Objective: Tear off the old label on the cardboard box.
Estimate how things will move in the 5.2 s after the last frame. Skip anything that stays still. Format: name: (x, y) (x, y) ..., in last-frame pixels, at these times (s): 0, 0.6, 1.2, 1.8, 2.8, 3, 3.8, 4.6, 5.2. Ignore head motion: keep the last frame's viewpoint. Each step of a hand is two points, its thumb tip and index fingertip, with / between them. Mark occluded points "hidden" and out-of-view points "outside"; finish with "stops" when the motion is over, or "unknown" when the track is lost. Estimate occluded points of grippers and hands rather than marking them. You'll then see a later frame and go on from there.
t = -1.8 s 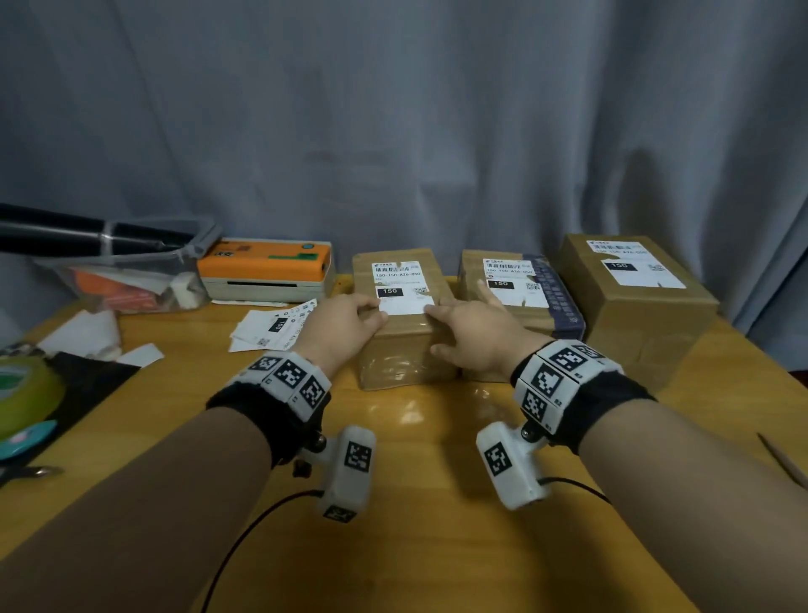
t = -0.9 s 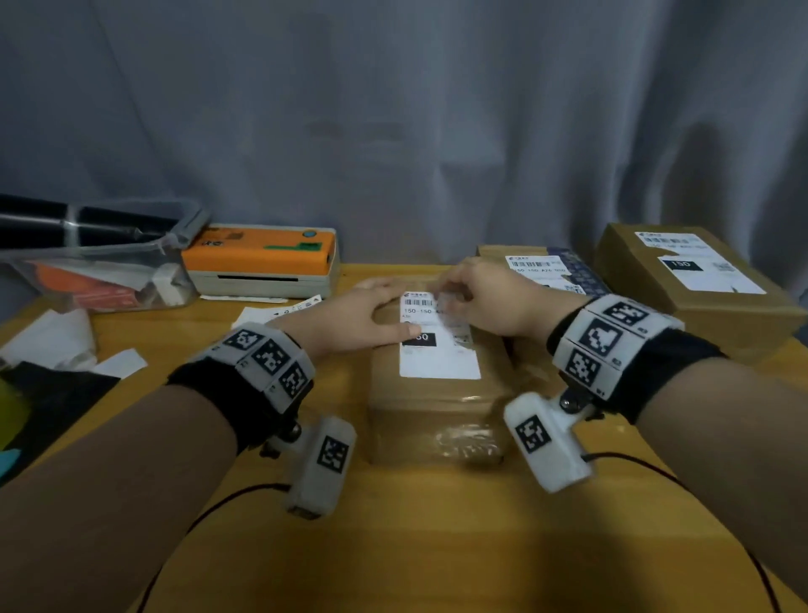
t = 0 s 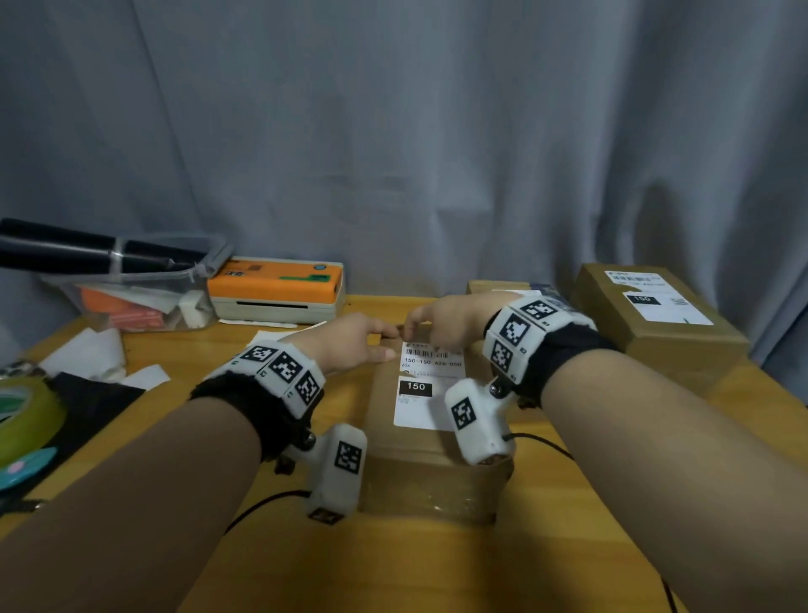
taped brown cardboard box: (433, 420) (437, 419) (434, 420) (434, 422) (435, 425) (437, 421) (437, 398) (444, 348) (443, 346)
white shipping label: (429, 386) (433, 386) (432, 387) (432, 387) (432, 388) (432, 386) (442, 358) (431, 316) (431, 316)
left hand: (395, 351)/(398, 328) (400, 340)/(399, 342) (405, 337)/(408, 339) (398, 332)/(403, 330) (433, 390)/(424, 338) (424, 373)/(403, 333) (442, 396)/(432, 341) (419, 334)/(419, 300) (428, 351)/(422, 300)
right hand: (439, 335)/(407, 341) (444, 380)/(443, 332) (445, 380)/(449, 337) (445, 381)/(448, 340) (457, 431)/(435, 400) (462, 435)/(428, 395) (457, 400)/(451, 384) (430, 336)/(448, 342) (433, 342)/(432, 342)

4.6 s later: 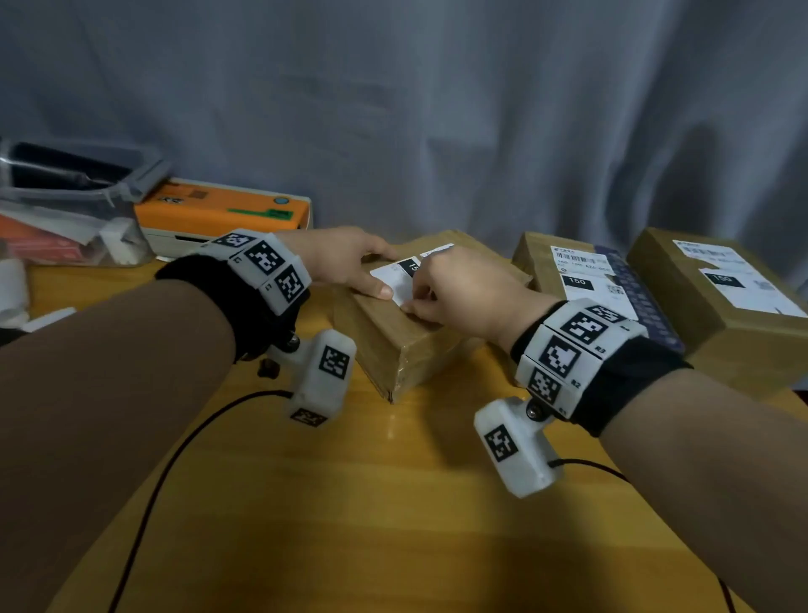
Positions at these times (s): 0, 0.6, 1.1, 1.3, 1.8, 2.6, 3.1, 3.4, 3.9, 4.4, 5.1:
taped brown cardboard box: (423, 313) (421, 312) (415, 315) (419, 320) (417, 325) (421, 325) (414, 346) stops
white shipping label: (409, 274) (410, 274) (401, 269) (402, 281) (404, 283) (413, 280) (415, 298) (419, 296) (428, 296) (432, 294) (439, 292)
left hand: (393, 295)/(398, 252) (402, 318)/(401, 253) (400, 322)/(397, 251) (401, 329)/(399, 258) (403, 329)/(400, 263) (413, 335)/(400, 261) (397, 325)/(391, 287) (404, 333)/(412, 275) (405, 334)/(410, 277) stops
right hand: (406, 299)/(427, 307) (409, 306)/(408, 306) (399, 319)/(406, 314) (413, 311)/(417, 309) (409, 318)/(410, 318) (419, 291)/(422, 299) (420, 344)/(421, 319) (422, 322)/(439, 323) (427, 301)/(441, 299) (432, 288)/(448, 286) (456, 286)/(472, 294)

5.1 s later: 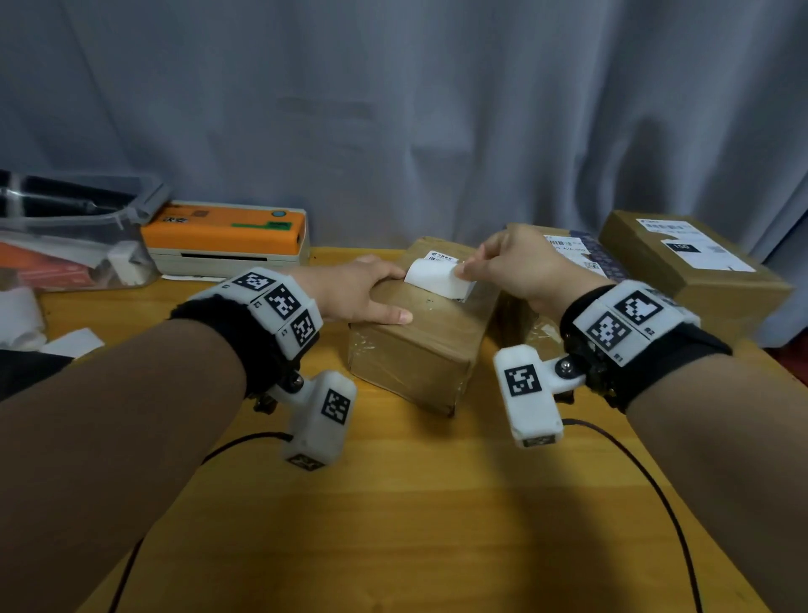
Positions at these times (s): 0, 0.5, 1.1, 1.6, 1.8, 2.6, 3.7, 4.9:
taped brown cardboard box: (424, 326) (433, 338) (469, 358) (474, 351) (474, 349) (467, 351) (437, 335) (427, 332)
white shipping label: (438, 276) (419, 286) (452, 310) (464, 297) (469, 294) (466, 293) (428, 295) (398, 294)
left hand: (413, 317)/(407, 272) (424, 329)/(399, 309) (449, 348)/(425, 287) (451, 341)/(433, 278) (453, 342)/(434, 278) (428, 299)/(406, 297) (401, 315)/(394, 286) (399, 329)/(391, 278)
right hand: (453, 269)/(468, 275) (432, 310)/(428, 281) (467, 334)/(471, 325) (486, 303)/(502, 298) (486, 293)/(500, 290) (497, 284)/(501, 286) (488, 242)/(468, 245) (405, 312)/(413, 312)

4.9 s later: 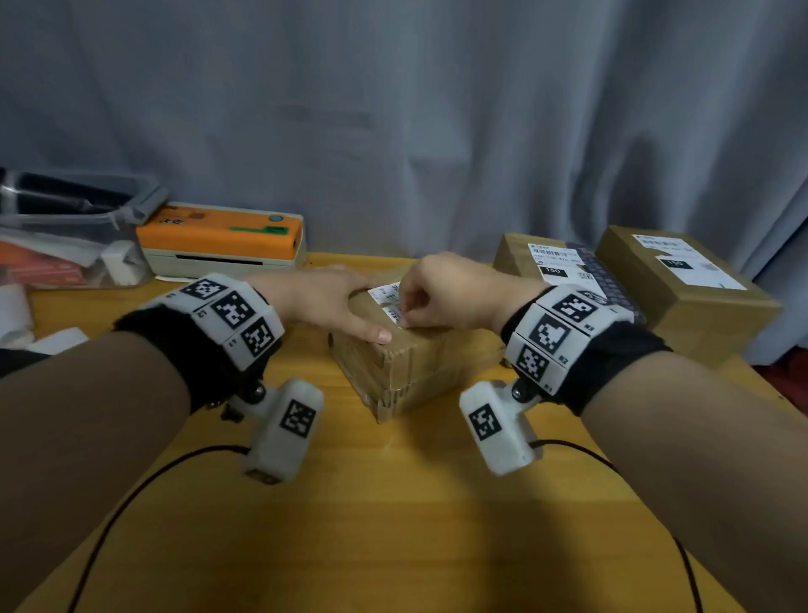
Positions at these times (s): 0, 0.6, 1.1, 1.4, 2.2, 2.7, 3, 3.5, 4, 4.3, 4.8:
white shipping label: (393, 302) (391, 302) (394, 304) (389, 301) (399, 303) (410, 304) (412, 307) (406, 305) stops
left hand: (392, 337)/(387, 286) (392, 336)/(381, 280) (392, 338)/(381, 281) (393, 337)/(385, 280) (388, 333)/(370, 274) (363, 306)/(350, 276) (363, 304)/(351, 275) (366, 292)/(366, 283) (370, 284)/(360, 287) (383, 281)/(369, 289) (385, 290)/(362, 287)
right hand: (399, 321)/(407, 320) (396, 327)/(409, 320) (397, 321)/(415, 315) (391, 327)/(411, 318) (412, 305)/(403, 297) (385, 281)/(361, 288) (382, 286)/(365, 290) (408, 300)/(397, 282) (414, 308)/(411, 287) stops

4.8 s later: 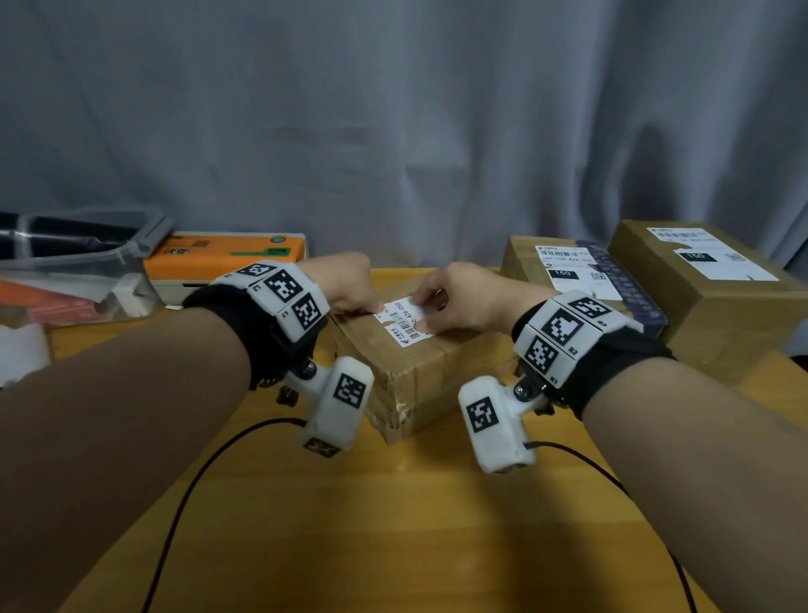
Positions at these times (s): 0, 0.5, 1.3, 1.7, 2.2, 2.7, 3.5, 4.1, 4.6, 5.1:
left hand: (386, 308)/(363, 305) (385, 299)/(378, 309) (403, 295)/(397, 304) (393, 279)/(388, 271) (400, 356)/(374, 294) (396, 355)/(369, 290) (396, 358)/(372, 291) (397, 350)/(388, 287) (398, 343)/(371, 302) (395, 343)/(365, 309)
right hand: (416, 328)/(411, 300) (409, 339)/(409, 307) (411, 337)/(407, 267) (411, 339)/(404, 298) (396, 340)/(404, 338) (400, 334)/(409, 337) (392, 348)/(405, 339) (417, 343)/(407, 336) (415, 335)/(426, 333) (422, 322)/(420, 326)

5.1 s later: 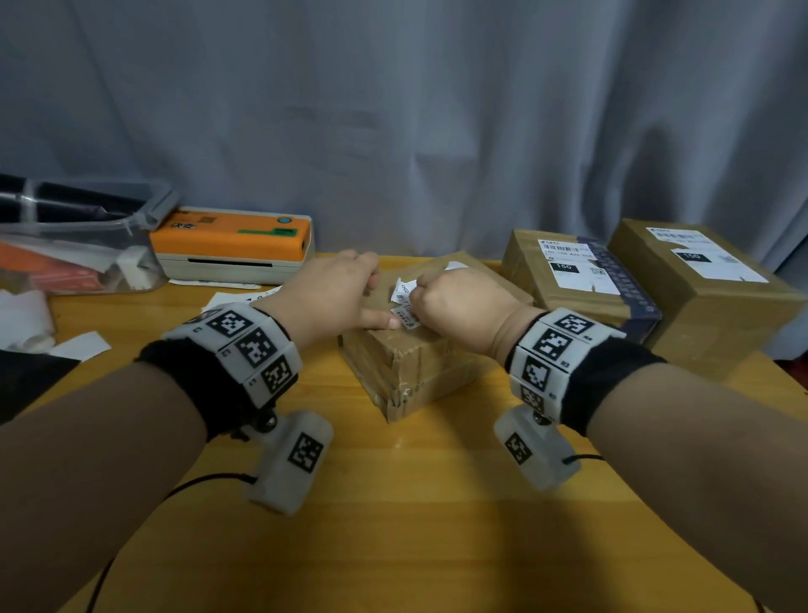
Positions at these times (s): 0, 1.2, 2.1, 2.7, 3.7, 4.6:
right hand: (428, 305)/(425, 309) (412, 316)/(439, 320) (414, 316)/(422, 320) (408, 317)/(424, 319) (408, 316)/(403, 319) (406, 318)/(413, 323)

